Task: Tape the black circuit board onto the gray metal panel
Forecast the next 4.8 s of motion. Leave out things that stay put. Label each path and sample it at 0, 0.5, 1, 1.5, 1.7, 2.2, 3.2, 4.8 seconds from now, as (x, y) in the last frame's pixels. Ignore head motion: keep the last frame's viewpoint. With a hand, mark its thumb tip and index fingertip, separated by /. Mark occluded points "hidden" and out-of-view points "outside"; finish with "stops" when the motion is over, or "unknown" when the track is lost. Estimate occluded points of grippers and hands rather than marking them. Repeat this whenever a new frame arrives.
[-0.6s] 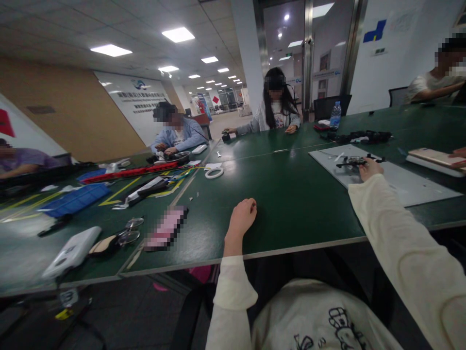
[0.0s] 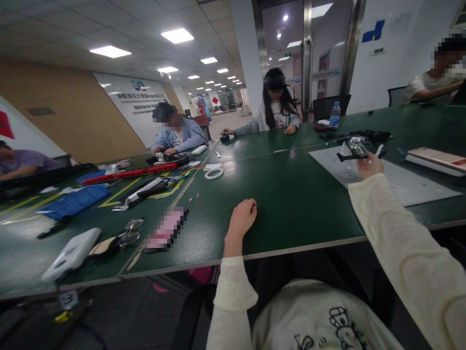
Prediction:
black circuit board with wires: hidden (324, 154) (286, 189) stops
long white tape strip: hidden hidden (359, 175) (359, 175) (359, 175) (353, 172) (266, 174) (267, 202)
left hand: (254, 208)/(257, 208) (254, 208)/(257, 208) (251, 201)/(254, 202) (252, 204)/(256, 206) (254, 205)/(257, 207) (253, 205)/(257, 207) (280, 194)/(282, 191) (278, 189)/(278, 187)

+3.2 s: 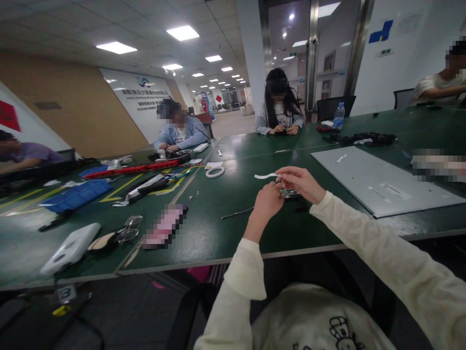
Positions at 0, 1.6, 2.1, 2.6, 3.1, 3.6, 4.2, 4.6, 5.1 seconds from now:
gray metal panel: (378, 180) (378, 180) (378, 180) (378, 180) (378, 180) (378, 180) (375, 179) (374, 178) (363, 177)
long white tape strip: (267, 176) (267, 203) (267, 203) (266, 203) (268, 204) stops
short white tape strip: (341, 157) (340, 158) (321, 151) (299, 143) (260, 196) (268, 198) stops
left hand: (281, 195)/(283, 192) (278, 190)/(279, 188) (278, 191)/(279, 188) (278, 190)/(279, 188) (278, 197)/(280, 190) (279, 194)/(280, 189) (282, 192)/(279, 188) (289, 197)/(282, 188) (290, 199)/(285, 188)
right hand: (282, 178)/(276, 176) (333, 156)/(338, 151) unknown

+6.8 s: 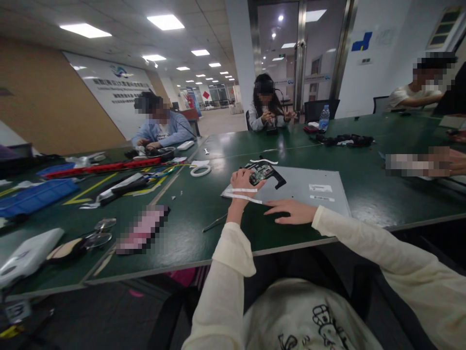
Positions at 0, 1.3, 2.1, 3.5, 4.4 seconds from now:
black circuit board with wires: (261, 173) (269, 190) stops
gray metal panel: (291, 191) (270, 199) (264, 199) stops
long white tape strip: (245, 197) (249, 201) (262, 193) (257, 188) (258, 192)
short white tape strip: (245, 191) (249, 195) (262, 187) (257, 184) (259, 185)
left hand: (263, 181)/(253, 173) (269, 198)/(264, 188) (273, 181)/(269, 177) (268, 183)/(270, 180) (266, 179)/(266, 173)
right hand: (276, 222)/(264, 214) (278, 231)/(270, 237) (292, 183)/(292, 176) (283, 193)/(275, 184) (276, 183)/(275, 190)

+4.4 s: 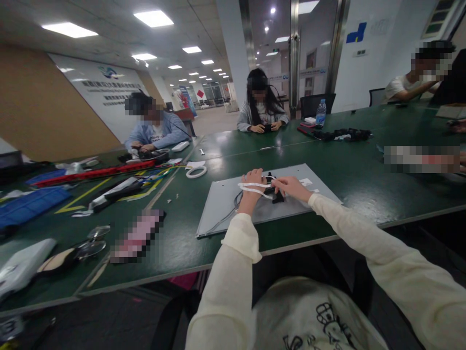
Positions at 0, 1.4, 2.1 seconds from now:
long white tape strip: (256, 192) (258, 204) (251, 204)
left hand: (263, 178)/(263, 172) (273, 194)/(270, 197) (260, 192)/(260, 193)
right hand: (273, 182)/(273, 189) (283, 189)/(290, 192) (287, 183)/(290, 186)

